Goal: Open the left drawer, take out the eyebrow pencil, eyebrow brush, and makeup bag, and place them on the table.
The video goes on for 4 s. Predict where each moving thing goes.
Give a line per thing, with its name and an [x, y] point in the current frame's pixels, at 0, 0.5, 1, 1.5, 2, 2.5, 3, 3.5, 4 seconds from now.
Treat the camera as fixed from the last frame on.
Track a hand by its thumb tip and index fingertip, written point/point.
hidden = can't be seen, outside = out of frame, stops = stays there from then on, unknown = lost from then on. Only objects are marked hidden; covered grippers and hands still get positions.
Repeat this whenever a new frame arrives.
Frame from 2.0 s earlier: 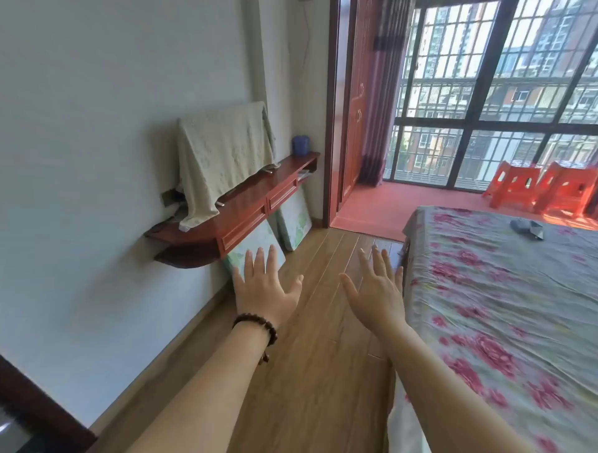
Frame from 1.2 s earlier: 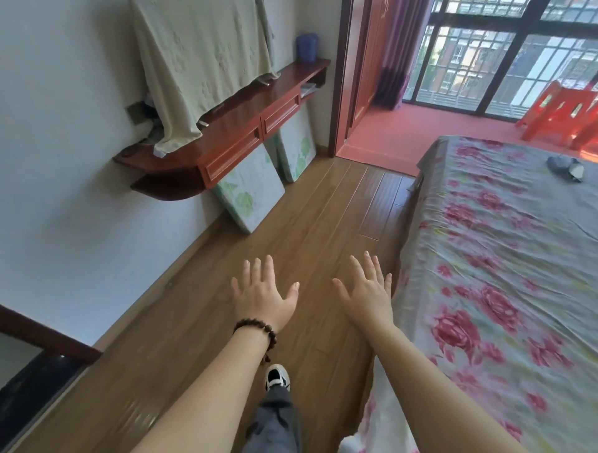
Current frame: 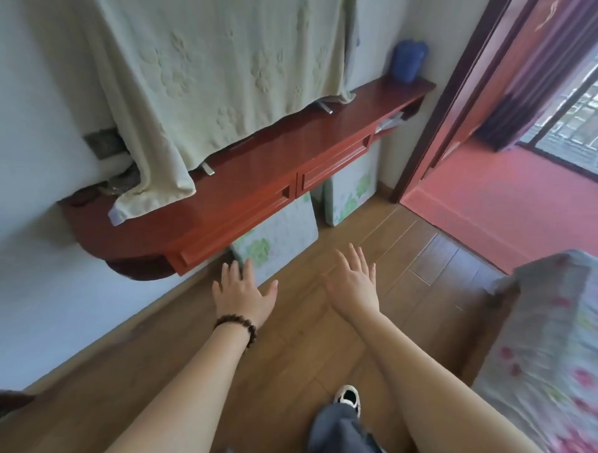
red wooden drawer: [241, 222] [241, 222] [241, 222] [241, 222] [247, 223] [270, 244] [287, 259] [297, 261] [297, 261]
left hand: [274, 279]/[247, 256] [275, 241]/[243, 235] [235, 227]/[222, 238] [195, 256]/[213, 254] [199, 253]/[217, 256] [220, 284]/[239, 282] [239, 305]/[256, 300] [252, 307]/[265, 304] [243, 254]/[232, 254]
right hand: [326, 272]/[337, 247] [306, 227]/[305, 207] [281, 205]/[283, 199] [286, 194]/[278, 209] [293, 195]/[280, 211] [316, 212]/[301, 228] [333, 224]/[317, 242] [337, 232]/[326, 249] [280, 226]/[281, 229]

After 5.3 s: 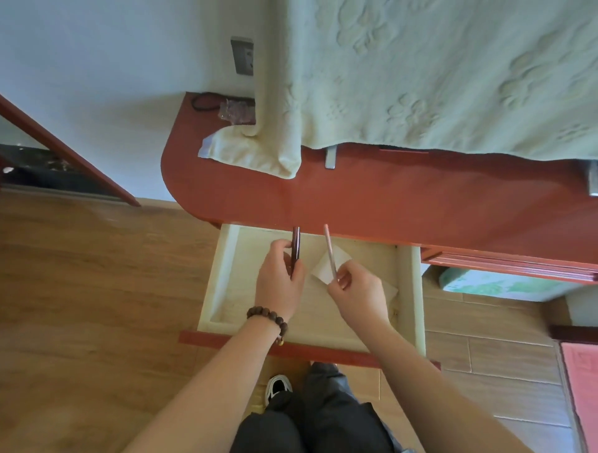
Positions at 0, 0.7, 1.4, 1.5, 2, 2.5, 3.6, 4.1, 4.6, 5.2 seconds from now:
red wooden drawer: [310, 352] [310, 352] [310, 352] [310, 352] [310, 352] [310, 352] [310, 352] [310, 352] [310, 352] [309, 333]
dark eyebrow pencil: [295, 250] [339, 171] [338, 176] stops
thin pale eyebrow brush: [331, 252] [372, 178] [370, 181] [371, 186] stops
cream makeup bag: [348, 269] [348, 269] [348, 269] [348, 269] [354, 280] [358, 279] [415, 190] stops
left hand: [299, 258]/[294, 244] [341, 174]/[331, 171] [349, 184]/[328, 178] [346, 193]/[324, 183] [338, 217]/[308, 187] [338, 219]/[308, 187] [338, 218]/[307, 187] [337, 218]/[307, 188] [298, 313]/[276, 281] [297, 351]/[243, 307]
right hand: [334, 282]/[337, 280] [376, 193]/[378, 192] [371, 196]/[380, 197] [378, 201]/[384, 204] [352, 282]/[367, 255] [361, 285]/[370, 283] [396, 216]/[418, 186] [385, 220]/[398, 196] [358, 337]/[394, 303] [351, 355]/[407, 344]

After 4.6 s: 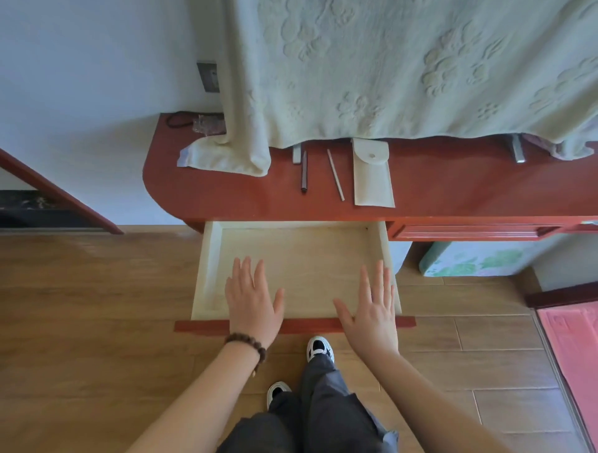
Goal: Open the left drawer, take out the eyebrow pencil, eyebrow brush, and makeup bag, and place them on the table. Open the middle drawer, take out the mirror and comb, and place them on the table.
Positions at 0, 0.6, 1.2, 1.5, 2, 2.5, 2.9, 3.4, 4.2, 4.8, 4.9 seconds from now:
red wooden drawer: [295, 325] [296, 310] [296, 251] [297, 249] [301, 231] [292, 231] stops
left hand: [282, 287]/[259, 262] [286, 324]/[232, 292] [279, 257]/[229, 232] [287, 248]/[223, 251] [280, 224]/[226, 223] [289, 242]/[263, 223] [372, 285]/[357, 252] [445, 278]/[429, 247] [433, 237]/[435, 248] [417, 222]/[423, 236] [417, 227]/[422, 241]
right hand: [336, 296]/[365, 266] [335, 320]/[382, 302] [335, 261]/[374, 239] [327, 251]/[382, 252] [328, 222]/[376, 224] [357, 241]/[389, 224] [421, 301]/[447, 279] [517, 291]/[529, 267] [536, 239]/[513, 247] [553, 226]/[502, 232] [556, 230]/[503, 238]

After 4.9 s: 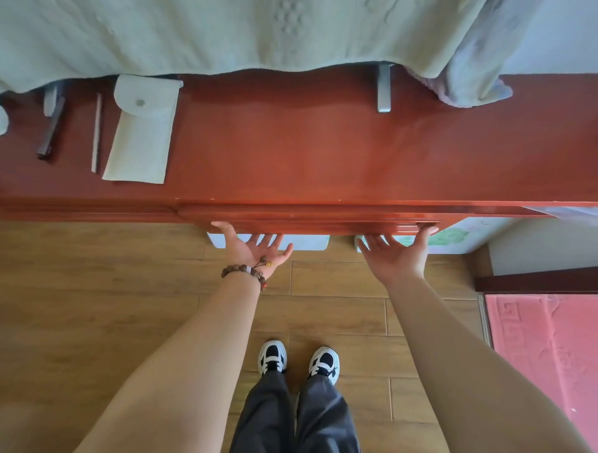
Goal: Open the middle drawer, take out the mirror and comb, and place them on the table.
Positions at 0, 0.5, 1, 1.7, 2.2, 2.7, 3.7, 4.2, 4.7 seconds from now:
red wooden drawer: [323, 222] [325, 288] [325, 350] [319, 363] stops
yellow hand mirror: hidden [301, 274] [301, 274] [301, 274] [301, 274] [302, 279] [234, 129] [229, 130] [225, 115]
cream comb: hidden [370, 258] [370, 258] [370, 258] [370, 258] [366, 255] [309, 145] [311, 148] [300, 130]
left hand: [218, 211]/[265, 226] [227, 291]/[260, 290] [226, 353]/[261, 345] [277, 314]/[276, 306] [269, 289]/[264, 265] [269, 290]/[267, 281] [246, 160]/[232, 170] [246, 164]/[222, 165] [268, 229]/[241, 171]
right hand: [432, 218]/[377, 223] [441, 296]/[381, 290] [450, 359]/[387, 341] [366, 338]/[358, 337] [355, 279]/[391, 251] [363, 278]/[381, 258] [300, 155]/[311, 143] [302, 157]/[322, 154] [281, 200]/[311, 160]

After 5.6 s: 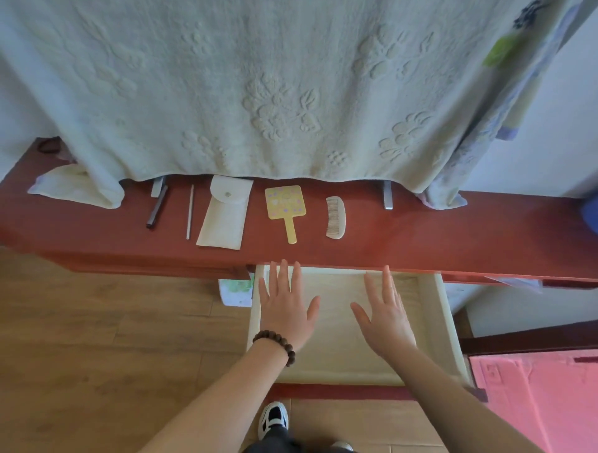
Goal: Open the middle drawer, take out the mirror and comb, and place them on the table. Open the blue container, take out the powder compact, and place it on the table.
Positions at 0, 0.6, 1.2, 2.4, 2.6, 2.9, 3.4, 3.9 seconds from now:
red wooden drawer: [360, 392] [362, 396] [357, 330] [341, 277] [347, 279] [347, 279] [347, 279] hidden
left hand: [317, 291]/[295, 259] [354, 415]/[298, 385] [347, 349]/[299, 314] [318, 274]/[272, 270] [338, 291]/[298, 269] [401, 300]/[374, 260] [523, 283]/[500, 240] outside
right hand: [354, 300]/[368, 270] [404, 422]/[420, 376] [391, 351]/[412, 312] [368, 270]/[420, 276] [379, 277]/[418, 276] [434, 295]/[461, 290] [572, 313]/[596, 311] outside

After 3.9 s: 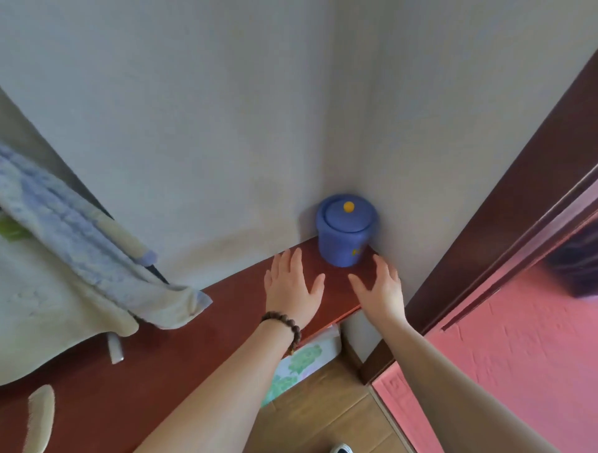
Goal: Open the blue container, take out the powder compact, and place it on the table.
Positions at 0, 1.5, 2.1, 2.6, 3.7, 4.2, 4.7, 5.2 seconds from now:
blue lid with yellow knob: [349, 213] [271, 277] [266, 278] stops
round white powder compact: hidden [346, 216] [346, 216] [351, 217] [354, 215] [315, 205] [200, 319] [151, 365]
left hand: [320, 273]/[297, 247] [273, 271]/[269, 273] [339, 217]/[337, 207] [351, 222]/[348, 210] [346, 213]/[354, 204] [308, 209]/[309, 192] [197, 339]/[202, 318] [159, 399]/[162, 368]
right hand: [350, 275]/[376, 255] [339, 236]/[372, 209] [336, 235]/[370, 210] [340, 235]/[375, 211] [339, 237]/[375, 210] [337, 232]/[377, 210] [320, 234]/[351, 207] [257, 310]/[263, 281]

